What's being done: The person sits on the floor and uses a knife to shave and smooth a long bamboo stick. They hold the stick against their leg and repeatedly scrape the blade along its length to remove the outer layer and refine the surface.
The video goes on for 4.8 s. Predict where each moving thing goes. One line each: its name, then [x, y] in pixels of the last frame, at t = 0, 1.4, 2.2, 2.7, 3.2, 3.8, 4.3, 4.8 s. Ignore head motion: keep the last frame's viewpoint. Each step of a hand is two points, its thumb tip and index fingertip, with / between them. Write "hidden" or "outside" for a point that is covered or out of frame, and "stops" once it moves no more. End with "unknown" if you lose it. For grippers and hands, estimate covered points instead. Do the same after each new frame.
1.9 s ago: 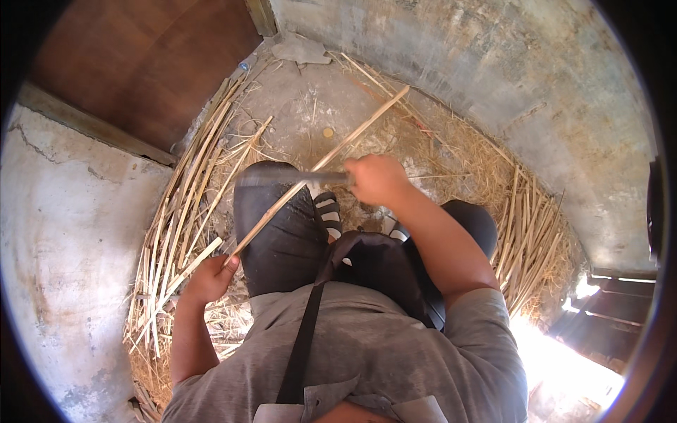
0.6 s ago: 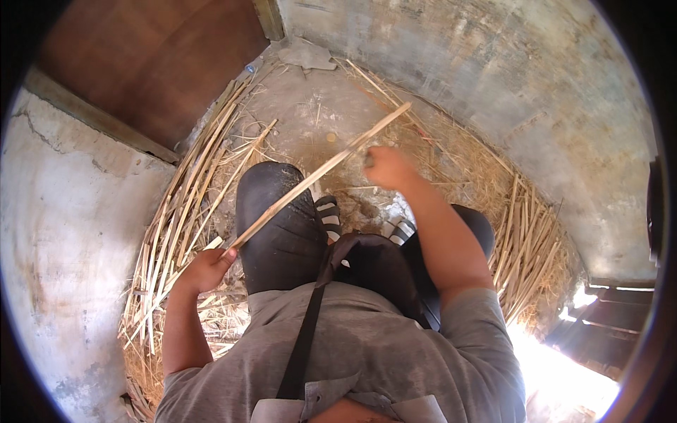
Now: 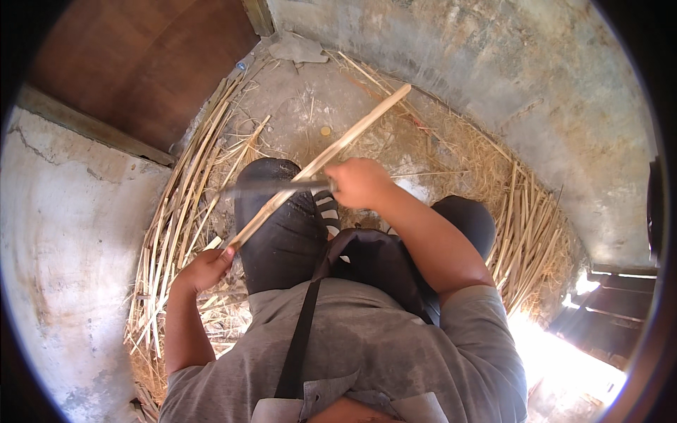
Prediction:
long-bladed knife: [291, 186] [326, 129] [304, 146] [360, 116] [351, 119] [338, 145] [318, 151] [291, 177]
wide flat bamboo stick: [311, 169] [314, 160] [310, 154] [312, 159] [311, 159] [314, 163] [309, 157] [312, 157]
left hand: [233, 247]/[224, 273] [242, 245]/[234, 264] [238, 242]/[237, 268] [244, 244]/[235, 265] [246, 247]/[236, 262] [246, 248]/[236, 260] stops
right hand: [344, 187]/[338, 177] [359, 164]/[362, 155] [349, 169]/[359, 155] [376, 148]/[379, 140] [375, 152]/[377, 144] [364, 166]/[366, 154] [353, 174]/[356, 161] [345, 180]/[345, 172]

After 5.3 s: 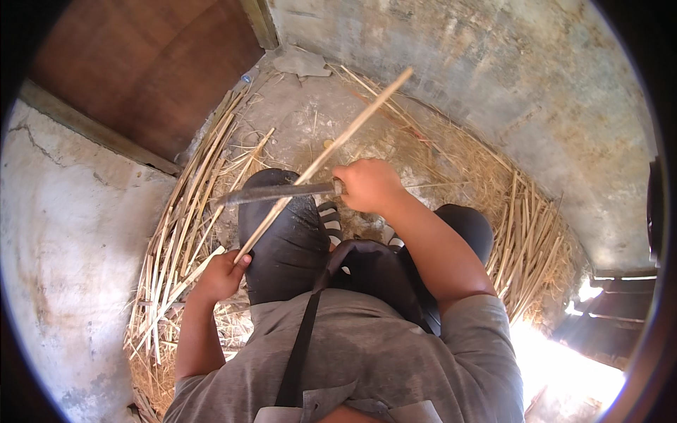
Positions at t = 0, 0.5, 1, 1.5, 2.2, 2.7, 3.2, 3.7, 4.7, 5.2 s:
long-bladed knife: [290, 191] [322, 163] [352, 137] [358, 132] [342, 117] [339, 148] [342, 152] [399, 87] [396, 83] hidden
wide flat bamboo stick: [315, 166] [316, 168] [308, 174] [307, 174] [308, 172] [311, 176] [311, 176] [318, 171] [193, 215] hidden
left hand: [248, 257]/[240, 266] [245, 258]/[237, 266] [242, 260]/[232, 270] [238, 263]/[230, 276] [238, 263]/[227, 258] [242, 257]/[226, 262] [245, 261]/[232, 265] [243, 259]/[231, 261] [184, 271]/[162, 264] [211, 293]/[211, 298]
right hand: [349, 189]/[345, 181] [353, 186]/[353, 178] [374, 171]/[370, 160] [380, 162]/[377, 157] [372, 157]/[378, 145] [362, 175]/[361, 165] [363, 176]/[361, 166] [397, 139]/[405, 135] [400, 129]/[416, 121] [492, 246]/[500, 250]

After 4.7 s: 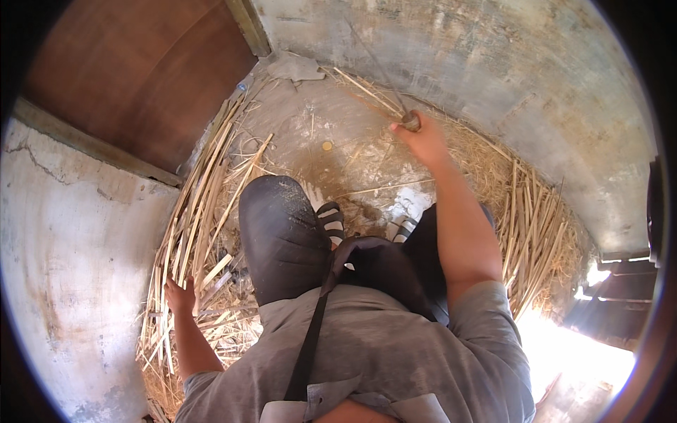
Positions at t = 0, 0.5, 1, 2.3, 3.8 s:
left hand: [192, 280]/[170, 274] [220, 300]/[220, 305] [227, 260]/[225, 266] [243, 269]/[244, 276] [226, 228]/[227, 232]
right hand: [394, 127]/[410, 118] [496, 237]/[505, 240] [489, 298]/[491, 301] [491, 315]/[493, 314] [500, 318]/[501, 318]

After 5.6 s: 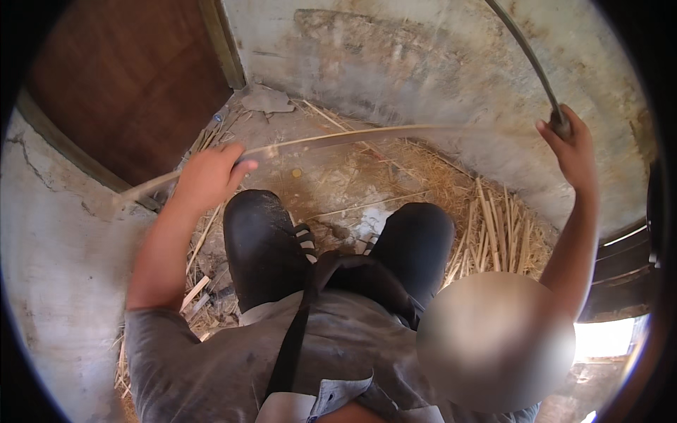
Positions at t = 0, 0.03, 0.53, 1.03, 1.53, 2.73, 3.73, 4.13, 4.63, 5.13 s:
long-bladed knife: [532, 58] [518, 56] [275, 191] [311, 181] [317, 149] [272, 198] [295, 199] [283, 197] [274, 206] [270, 209]
long thin bamboo stick: [328, 140] [321, 140] [276, 186] [281, 201] [281, 198] [278, 198] [286, 204] [286, 201] stops
left hand: [259, 161]/[244, 154] [250, 173]/[233, 169] [238, 250]/[230, 265] [237, 254]/[234, 274] [236, 252]/[233, 273] [236, 265]/[224, 277] [237, 265]/[226, 273] [238, 264]/[228, 273] stops
right hand: [533, 134]/[538, 124] [520, 126]/[527, 116] [322, 198]/[324, 186] [331, 194]/[328, 186] [339, 186]/[341, 178] [319, 204]/[316, 193] [331, 200]/[328, 192] [325, 206]/[326, 196] [319, 206]/[319, 195] [320, 210]/[315, 195]

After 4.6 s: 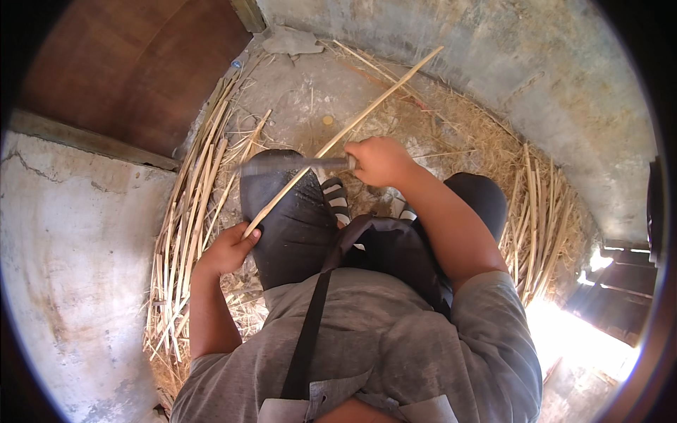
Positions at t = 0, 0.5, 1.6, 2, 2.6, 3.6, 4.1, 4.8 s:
long-bladed knife: [305, 164] [300, 167] [368, 105] [348, 140] [377, 114] [342, 141] [322, 160] [376, 102]
right hand: [359, 166]/[359, 152] [359, 171]/[354, 152] [385, 144]/[384, 135] [374, 154]/[372, 144] [388, 141]/[390, 132] [366, 158]/[365, 145] [362, 166]/[360, 150] [388, 140]/[388, 131]

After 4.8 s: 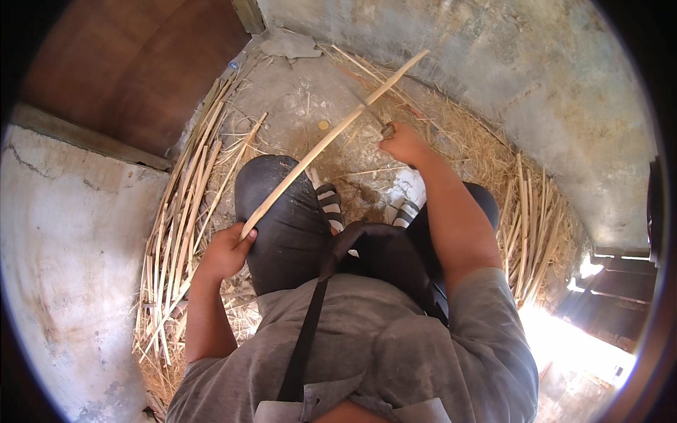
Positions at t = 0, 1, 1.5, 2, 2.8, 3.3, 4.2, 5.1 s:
long-bladed knife: [369, 109] [343, 140] [330, 151] [310, 163] [343, 135] [331, 153] [328, 151] [335, 130]
right hand: [380, 147]/[380, 138] [363, 158]/[367, 150] [358, 173]/[363, 153] [359, 179]/[361, 165] [358, 164]/[364, 149] [358, 175]/[359, 158] [355, 171]/[354, 158] [363, 159]/[362, 148]

